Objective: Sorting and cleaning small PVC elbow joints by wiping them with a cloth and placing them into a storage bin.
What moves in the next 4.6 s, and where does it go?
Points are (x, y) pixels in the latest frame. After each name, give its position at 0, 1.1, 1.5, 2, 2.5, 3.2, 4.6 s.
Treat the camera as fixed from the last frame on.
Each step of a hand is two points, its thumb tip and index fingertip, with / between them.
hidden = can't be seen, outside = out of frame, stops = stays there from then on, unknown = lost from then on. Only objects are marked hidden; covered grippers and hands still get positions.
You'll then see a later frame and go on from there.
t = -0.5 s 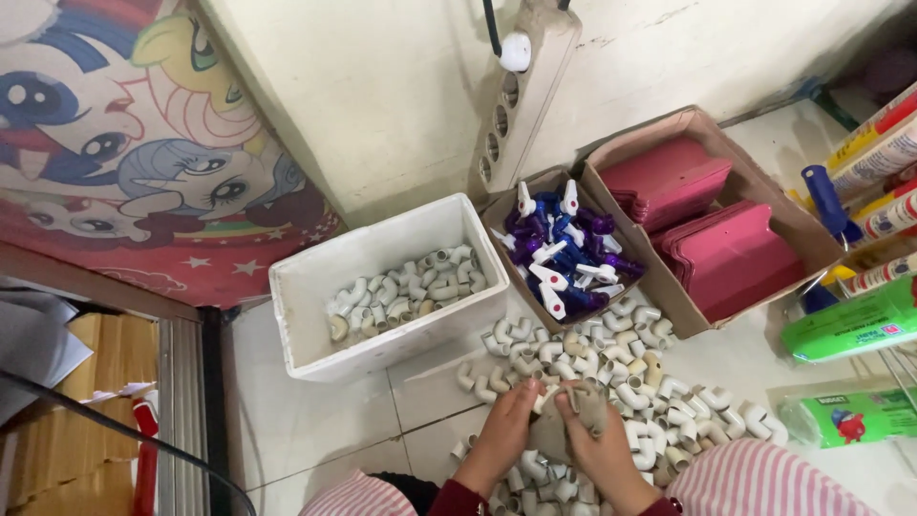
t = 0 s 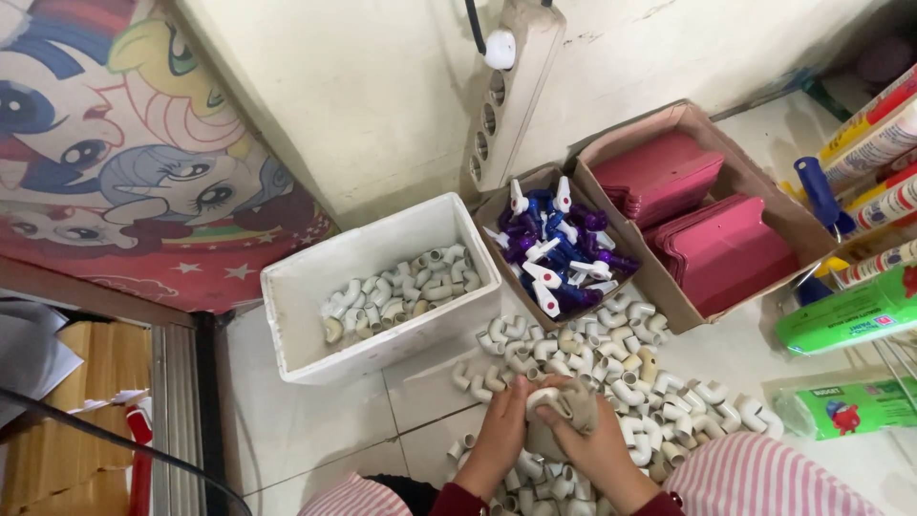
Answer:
grey-brown wiping cloth: (565, 417) (630, 413) (638, 341) (623, 359) (606, 409) (592, 450) (575, 429)
white PVC elbow joint: (546, 400) (489, 345) hidden hidden hidden hidden hidden
white PVC elbow joint: hidden hidden hidden (519, 369) (564, 439) (561, 443) (545, 391)
left hand: (519, 375)/(546, 387) (470, 355)/(475, 377) (479, 351)/(482, 331) (522, 366)/(531, 364) (576, 460)/(585, 407) (575, 426)/(585, 410) (559, 426)/(554, 409)
right hand: (541, 406)/(541, 388) (607, 371)/(610, 395) (632, 334)/(642, 295) (598, 366)/(611, 333) (572, 424)/(572, 405) (568, 434)/(575, 418) (553, 424)/(551, 371)

